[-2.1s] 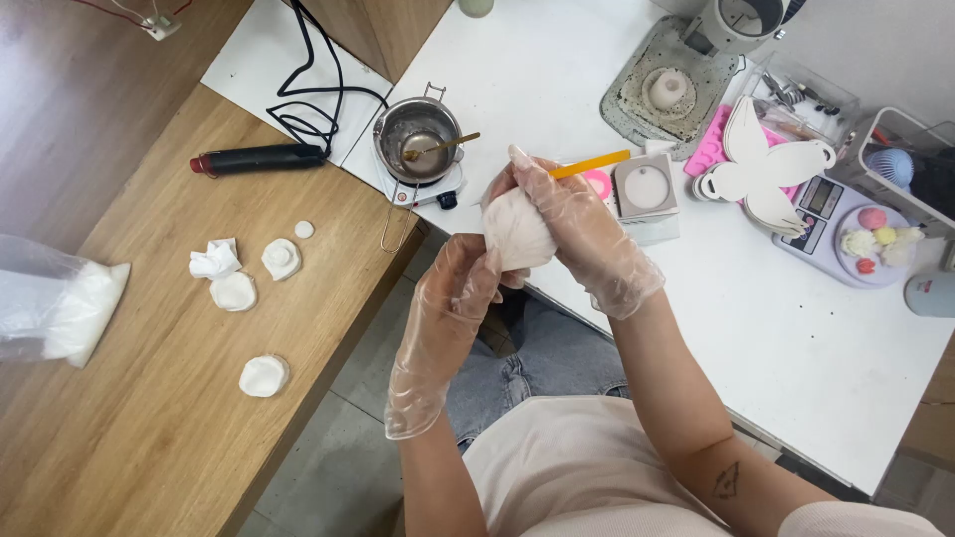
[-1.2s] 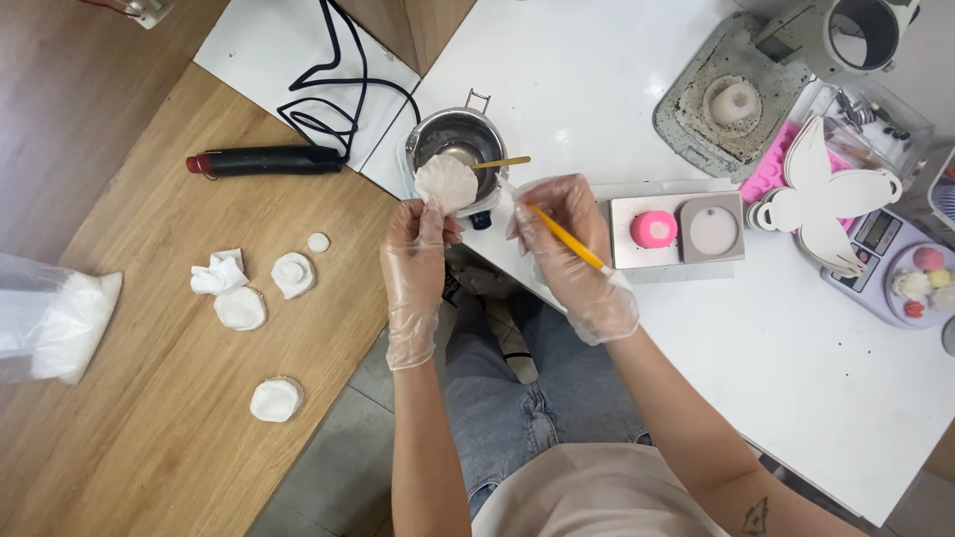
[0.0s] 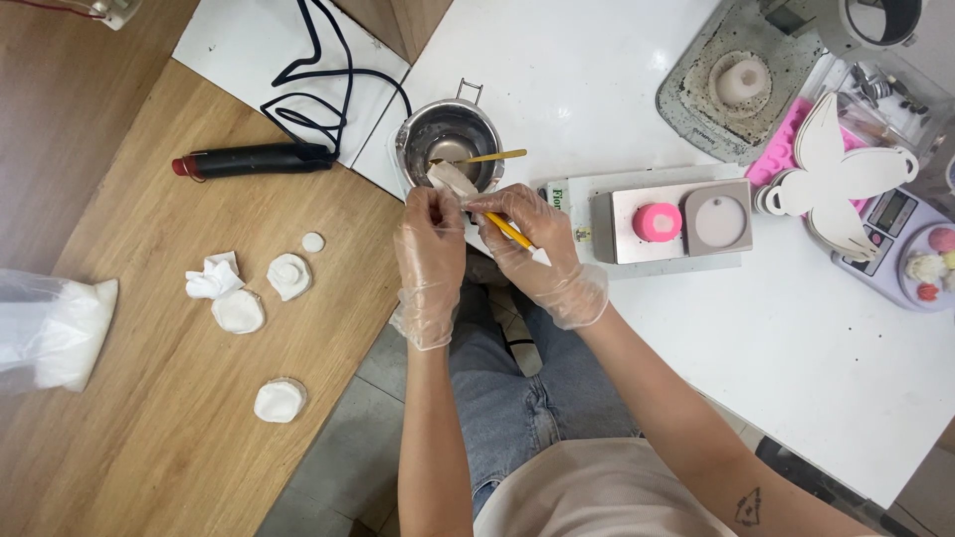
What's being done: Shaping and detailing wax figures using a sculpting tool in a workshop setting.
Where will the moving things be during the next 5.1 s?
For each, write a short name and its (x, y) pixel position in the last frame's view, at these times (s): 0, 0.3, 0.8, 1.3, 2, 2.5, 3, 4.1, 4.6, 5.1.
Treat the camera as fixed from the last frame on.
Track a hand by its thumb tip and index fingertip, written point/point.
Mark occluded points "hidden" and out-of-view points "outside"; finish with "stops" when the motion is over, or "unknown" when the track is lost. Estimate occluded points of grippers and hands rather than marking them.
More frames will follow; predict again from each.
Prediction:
white wax shell figure: (451, 180) (448, 186) (437, 178) (436, 188) (440, 185) (441, 198) (451, 196) (440, 194) stops
yellow sculpting knife: (506, 228) (499, 221) (502, 237) (495, 238) (502, 238) (494, 223) (478, 234) (463, 246) (456, 242) (488, 223)
left hand: (452, 196)/(448, 205) (451, 202)/(447, 207) (431, 194)/(432, 206) (443, 197)/(441, 213) (433, 200)/(433, 209) (435, 211)/(435, 218) (443, 213)/(438, 212) (439, 213)/(433, 208) (443, 216)/(433, 219) (432, 207)/(434, 198)
right hand: (482, 221)/(474, 205) (477, 215)/(469, 195) (476, 230)/(470, 214) (475, 232)/(468, 207) (480, 233)/(472, 216) (474, 218)/(468, 199) (457, 224)/(455, 207) (449, 238)/(445, 210) (444, 234)/(444, 203) (469, 211)/(464, 192)

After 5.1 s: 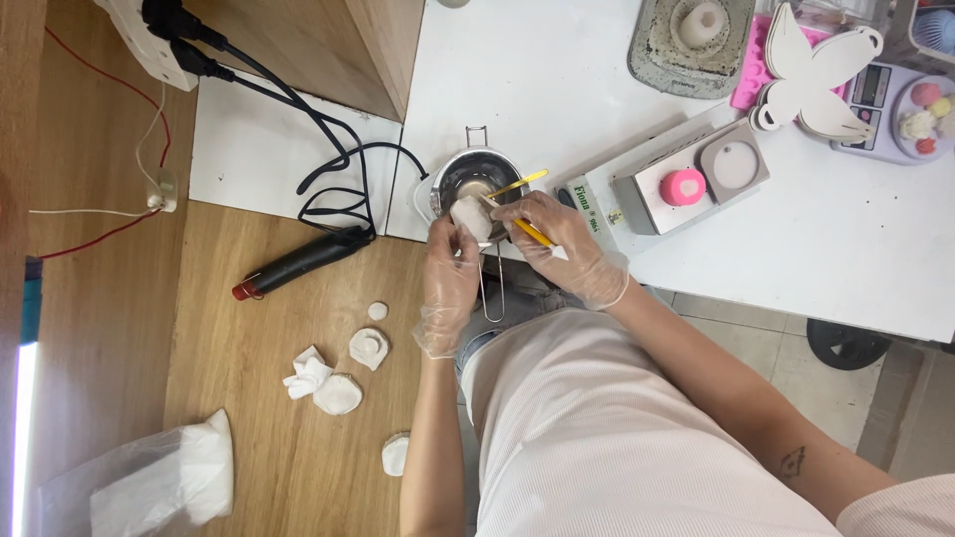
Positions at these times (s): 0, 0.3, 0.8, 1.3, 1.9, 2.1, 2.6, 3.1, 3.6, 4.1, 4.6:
yellow sculpting knife: (531, 231) (520, 247) (522, 240) (526, 248) (529, 233) (523, 244) (525, 241) (520, 246) (522, 236) (526, 243) (529, 239)
left hand: (468, 229)/(464, 219) (469, 232)/(462, 216) (476, 239)/(468, 230) (469, 236)/(461, 210) (479, 243)/(471, 226) (475, 237)/(470, 215) (475, 242)/(467, 237) (471, 241)/(463, 245) (476, 244)/(469, 248) (471, 240)/(465, 230) (473, 243)/(468, 224)
right hand: (509, 226)/(501, 212) (501, 250)/(489, 233) (505, 243)/(491, 225) (507, 250)/(495, 234) (512, 227)/(504, 216) (507, 243)/(496, 231) (500, 241)/(497, 230) (501, 238)/(495, 223) (503, 228)/(501, 217) (504, 238)/(496, 227) (510, 238)/(501, 227)

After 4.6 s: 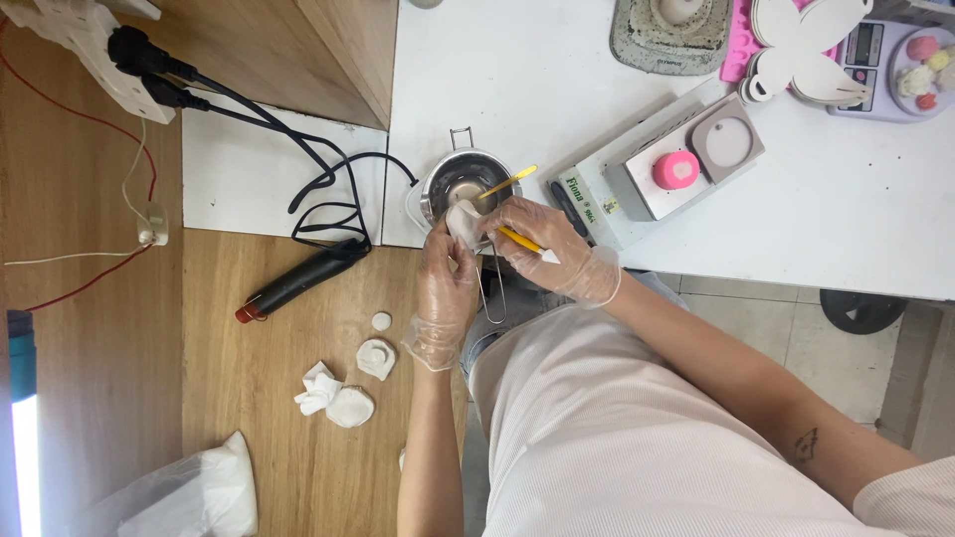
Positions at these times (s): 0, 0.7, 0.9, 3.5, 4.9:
white wax shell figure: (464, 222) (444, 225) (446, 219) (556, 154) (594, 182)
yellow sculpting knife: (519, 239) (513, 228) (524, 220) (604, 107) (661, 159)
steel melting pot with spoon: (470, 191) (470, 191) (470, 191) (470, 191) (431, 186)
left hand: (464, 246)/(458, 227) (435, 239)/(442, 247) (434, 236)/(447, 243) (540, 365)/(532, 362) (356, 248)/(347, 233)
right hand: (499, 240)/(489, 229) (489, 225)/(479, 214) (498, 213)/(486, 193) (568, 138)/(561, 126) (620, 168)/(621, 151)

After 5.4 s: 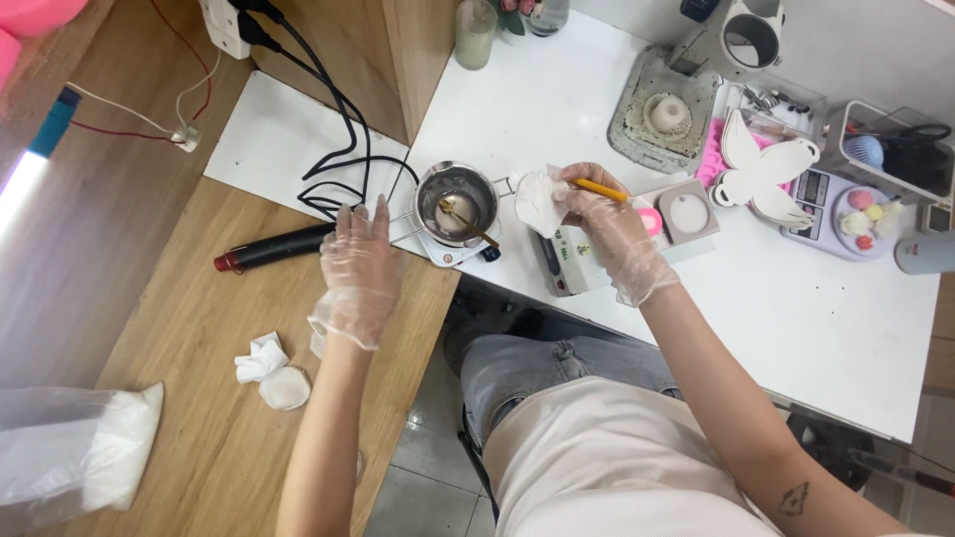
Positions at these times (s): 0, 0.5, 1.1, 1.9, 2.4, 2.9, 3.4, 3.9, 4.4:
white wax shell figure: (540, 201) (461, 242) (457, 222) (455, 192) (454, 179) (456, 181) (440, 171) stops
yellow sculpting knife: (595, 188) (503, 204) (517, 214) (508, 203) (508, 196) (510, 186) (541, 186) (520, 179) (525, 193)
left hand: (397, 246)/(382, 196) (440, 243)/(441, 235) (461, 252)/(460, 248) (439, 213)/(433, 199) (433, 192)/(429, 175) (437, 189)/(434, 178) (426, 188)/(425, 175) stops
right hand: (564, 191)/(563, 180) (475, 230)/(468, 217) (479, 220)/(482, 211) (485, 201)/(482, 190) (485, 193)/(486, 185) (482, 190)/(484, 181) (504, 169)/(491, 181) (491, 159)/(478, 185) (490, 175)/(481, 196)

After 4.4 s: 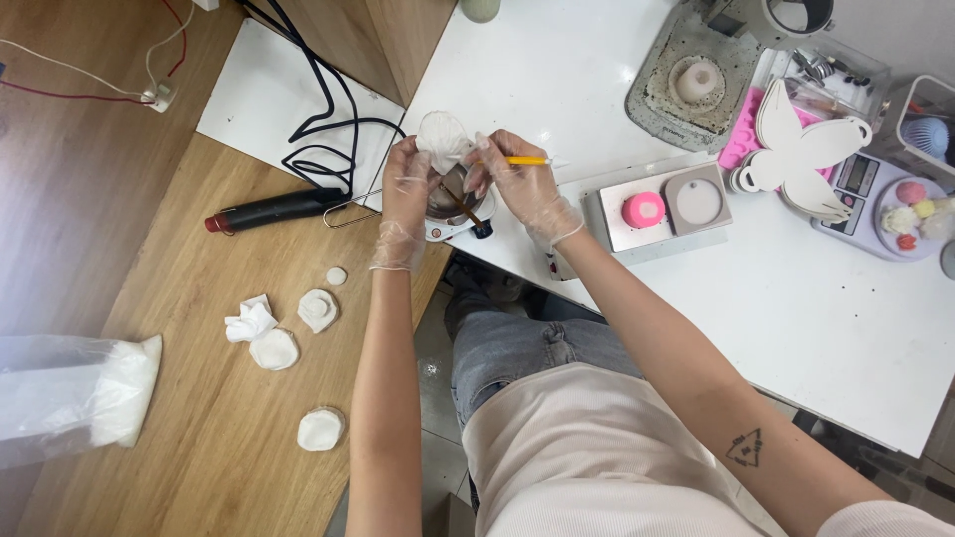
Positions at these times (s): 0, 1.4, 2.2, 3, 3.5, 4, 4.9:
yellow sculpting knife: (518, 160) (503, 167) (498, 178) (504, 169) (509, 174) (521, 169) (525, 159)
right hand: (481, 139)/(473, 161) (463, 156)/(461, 172) (462, 172)/(459, 180) (464, 165)/(457, 171) (469, 169)/(469, 182) (480, 158)/(475, 174) (486, 142)/(478, 161)

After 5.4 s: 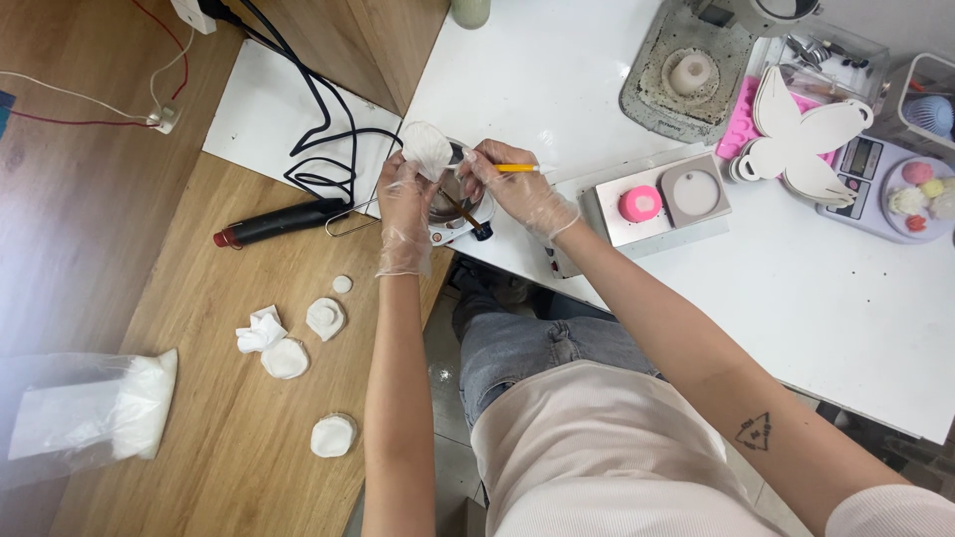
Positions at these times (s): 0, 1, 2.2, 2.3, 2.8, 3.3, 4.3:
yellow sculpting knife: (510, 167) (510, 166) (508, 160) (507, 160) (500, 167) (491, 174) (498, 207)
left hand: (411, 155)/(415, 146) (410, 158)/(412, 146) (409, 159)/(415, 148) (409, 159)/(415, 149) (413, 157)/(419, 146) (411, 162)/(414, 150) (415, 178)/(414, 164)
right hand: (468, 154)/(465, 176) (471, 153)/(466, 175) (470, 152)/(467, 173) (469, 153)/(467, 173) (462, 161)/(463, 184) (455, 170)/(456, 184) (461, 201)/(462, 193)

